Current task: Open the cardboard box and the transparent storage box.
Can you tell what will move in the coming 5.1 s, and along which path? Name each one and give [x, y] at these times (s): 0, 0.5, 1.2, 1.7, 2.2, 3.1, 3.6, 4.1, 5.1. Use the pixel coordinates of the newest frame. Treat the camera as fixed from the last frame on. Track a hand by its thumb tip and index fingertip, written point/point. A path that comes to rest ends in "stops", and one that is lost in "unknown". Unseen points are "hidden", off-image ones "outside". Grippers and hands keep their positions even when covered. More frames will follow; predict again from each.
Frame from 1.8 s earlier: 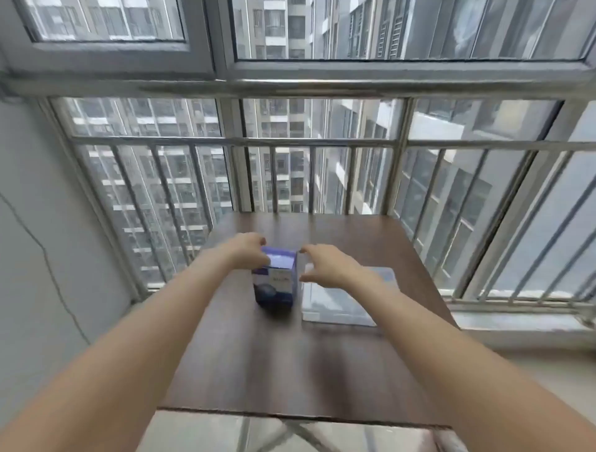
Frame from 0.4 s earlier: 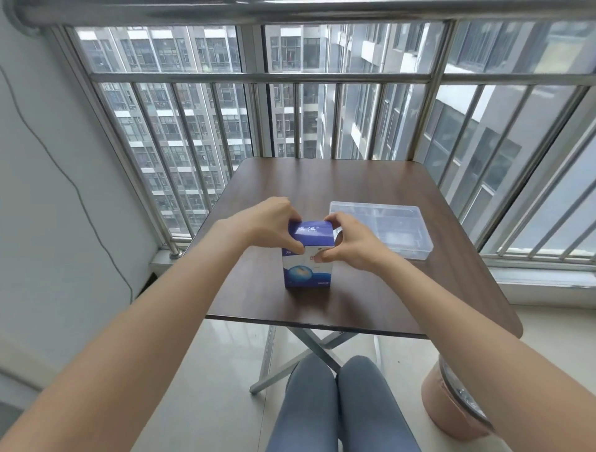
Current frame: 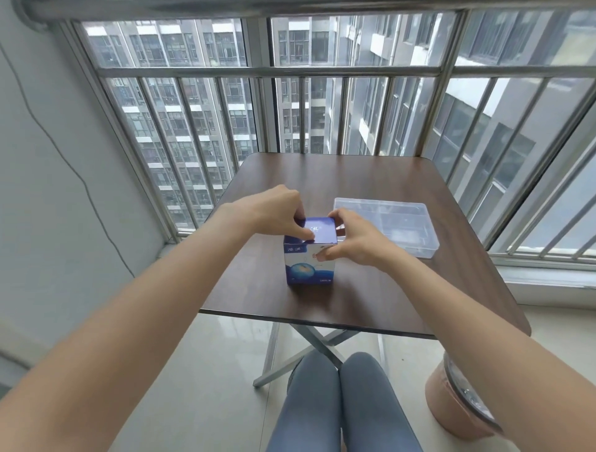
blue and white cardboard box: [310, 252] [311, 253] [311, 255] [312, 251] [311, 250] [282, 243] stops
clear plastic compartment box: [386, 226] [386, 226] [386, 226] [386, 226] [386, 226] [386, 226] [383, 226] [386, 236] [404, 258]
left hand: [315, 232]/[296, 232] [318, 236]/[301, 223] [319, 206]/[305, 205] [317, 226]/[311, 215] [300, 218]/[297, 197] [338, 235]/[327, 203] [344, 239]/[353, 215] [357, 246]/[361, 246] [363, 221]/[382, 210]
right hand: [315, 256]/[324, 223] [316, 260]/[326, 225] [316, 259]/[323, 224] [313, 249]/[329, 197] [353, 225]/[347, 198] [357, 234]/[354, 227] [412, 251]/[409, 220] [426, 250]/[413, 228] [437, 271]/[446, 237]

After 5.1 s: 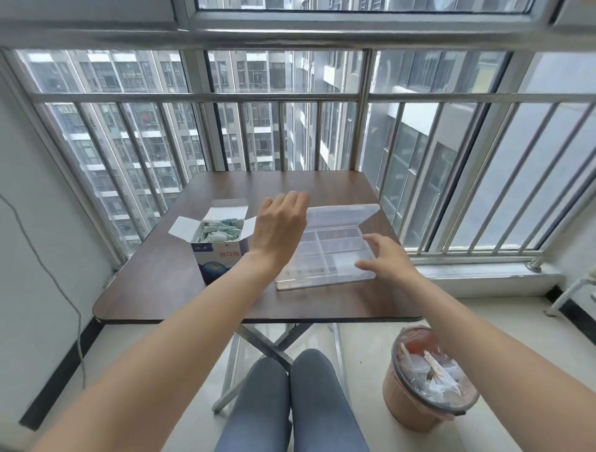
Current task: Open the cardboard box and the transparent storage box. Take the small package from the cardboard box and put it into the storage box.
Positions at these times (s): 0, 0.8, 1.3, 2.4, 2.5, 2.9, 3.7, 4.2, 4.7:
clear plastic compartment box: [326, 253] [319, 246] stops
bunch of bandage packets: hidden hidden hidden hidden hidden hidden [229, 227] [236, 217] [240, 208]
left hand: [285, 223]/[297, 211] [335, 272]/[318, 221] [335, 272]/[318, 222] [238, 239]/[225, 215] [239, 241]/[226, 217] [240, 242]/[227, 230] [239, 243]/[225, 218] [236, 236]/[231, 227] [234, 233]/[224, 225]
right hand: [355, 263]/[362, 234] [341, 260]/[344, 226] [343, 260]/[343, 227] [239, 221]/[239, 220] [237, 224]/[238, 226] [237, 227]/[237, 220] [237, 213]/[234, 208] [252, 194]/[245, 192] [245, 194]/[248, 197]

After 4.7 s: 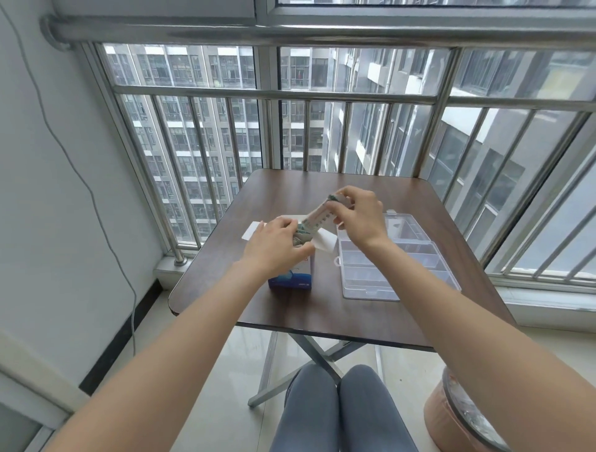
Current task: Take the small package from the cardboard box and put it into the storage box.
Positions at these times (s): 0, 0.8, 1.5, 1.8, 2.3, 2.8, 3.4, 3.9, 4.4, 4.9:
blue and white cardboard box: [292, 261] [279, 251] stops
bunch of bandage packets: [321, 215] [367, 248] [362, 248] [358, 246] [348, 240] [349, 245] [348, 246] [348, 243] [345, 244] [355, 244]
white and green bandage packet: hidden hidden [376, 261] [373, 262] [378, 260] [371, 275] [363, 287] [361, 287] [358, 289] [369, 293]
left hand: [312, 241]/[298, 230] [374, 245]/[376, 248] [372, 252]/[367, 244] [370, 252]/[365, 244] [350, 253]/[346, 248] [343, 250]/[342, 250] [343, 250]/[343, 250] [342, 250]/[343, 250] [339, 250]/[340, 250] [368, 260]/[364, 247]
right hand: [328, 201]/[330, 204] [381, 239]/[379, 229] [381, 251]/[391, 250] [377, 251]/[385, 250] [390, 251]/[398, 253] [377, 269]/[384, 263] [378, 268]/[386, 264] [373, 269]/[386, 269] [365, 272]/[375, 282] [379, 255]/[383, 254]

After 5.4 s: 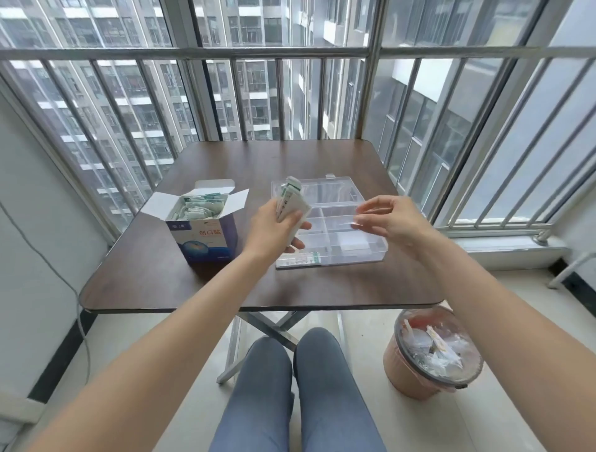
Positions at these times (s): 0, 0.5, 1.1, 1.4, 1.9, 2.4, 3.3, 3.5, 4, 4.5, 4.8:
bunch of bandage packets: [292, 202] [299, 204] [304, 208] [303, 208] [283, 222] [273, 222] [261, 212] [265, 219] [268, 219] stops
white and green bandage packet: [343, 225] [354, 246] [345, 254] [353, 255] stops
white and green bandage packet: hidden hidden hidden hidden [293, 241] [290, 243] [292, 233] [294, 245] [291, 252] [289, 255] [287, 256]
left hand: [297, 210]/[299, 206] [309, 213]/[307, 210] [311, 218]/[310, 218] [317, 218]/[315, 215] [291, 223]/[297, 225] [288, 227]/[290, 225] [263, 224]/[263, 222] [263, 228]/[259, 232] [265, 229]/[265, 231] stops
right hand: [355, 218]/[358, 213] [371, 241]/[361, 240] [351, 236]/[356, 243] [354, 229]/[362, 251] [306, 224]/[311, 224] [296, 223]/[301, 221] [305, 234]/[305, 226] [304, 242]/[304, 238] [304, 244]/[298, 244] [293, 241]/[299, 249] [290, 242]/[306, 256]

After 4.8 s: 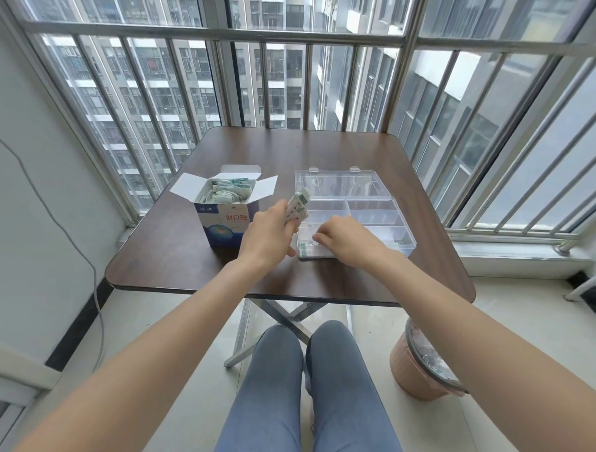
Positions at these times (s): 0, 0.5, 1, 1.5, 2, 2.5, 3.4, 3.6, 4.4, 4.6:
bunch of bandage packets: [297, 206] [313, 206] [310, 194] [323, 195] [320, 200] [325, 198] [329, 192] [329, 192] [340, 194] [327, 189]
white and green bandage packet: [313, 247] [327, 248] stops
white and green bandage packet: hidden [315, 232] [361, 206] [375, 229] [374, 220] [367, 231] [376, 216] [371, 223] [378, 238] [378, 238]
white and green bandage packet: hidden hidden hidden hidden hidden hidden hidden hidden [346, 214] [355, 204]
left hand: [293, 218]/[291, 220] [318, 206]/[326, 214] [311, 197]/[315, 200] [323, 197]/[326, 199] [320, 203]/[320, 208] [327, 199]/[325, 205] [331, 194]/[335, 197] [330, 195]/[333, 198] [346, 198]/[351, 204] [332, 194]/[334, 197]
right hand: [315, 233]/[332, 248] [329, 218]/[334, 217] [377, 209]/[374, 202] [391, 222]/[386, 222] [394, 209]/[384, 210] [374, 214]/[385, 232] [385, 216]/[382, 212] [376, 221]/[373, 219] [351, 207]/[351, 209] [369, 201]/[369, 197]

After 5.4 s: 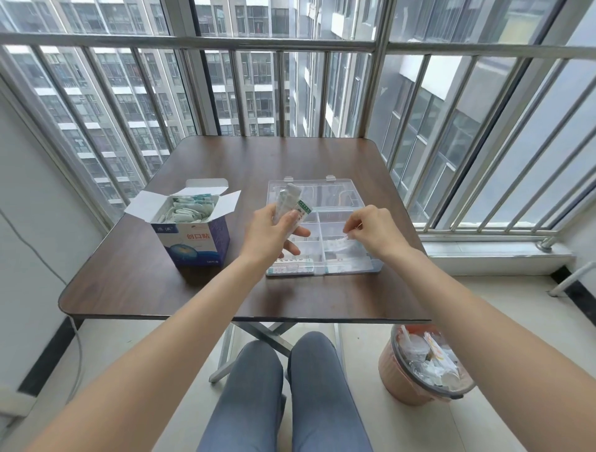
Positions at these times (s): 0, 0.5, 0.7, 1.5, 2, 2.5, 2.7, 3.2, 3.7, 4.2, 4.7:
bunch of bandage packets: [291, 205] [288, 206] [296, 212] [250, 215] [251, 216] [270, 219] [262, 229] [242, 219] [248, 221] [252, 224] [260, 231]
white and green bandage packet: hidden [301, 219] [305, 230] [285, 262] [285, 263] [284, 270] [284, 270] [284, 270] [284, 270] hidden hidden
white and green bandage packet: hidden hidden hidden hidden hidden [271, 240] [271, 241] [282, 234] [289, 251] [280, 263] [284, 265]
left hand: [294, 209]/[298, 210] [301, 209]/[303, 215] [308, 212]/[311, 224] [249, 218]/[257, 235] [258, 220]/[261, 224] [263, 219]/[283, 227] [268, 223]/[279, 225] [250, 218]/[253, 228] [245, 224]/[255, 229] [249, 229]/[258, 237] [257, 235]/[264, 240]
right hand: [355, 231]/[346, 231] [336, 218]/[321, 220] [317, 223]/[315, 215] [304, 251]/[296, 252] [297, 252]/[295, 251] [286, 230]/[290, 228] [285, 229]/[287, 220] [299, 223]/[303, 220] [300, 246]/[296, 242] [284, 248]/[292, 259] [287, 232]/[285, 247]

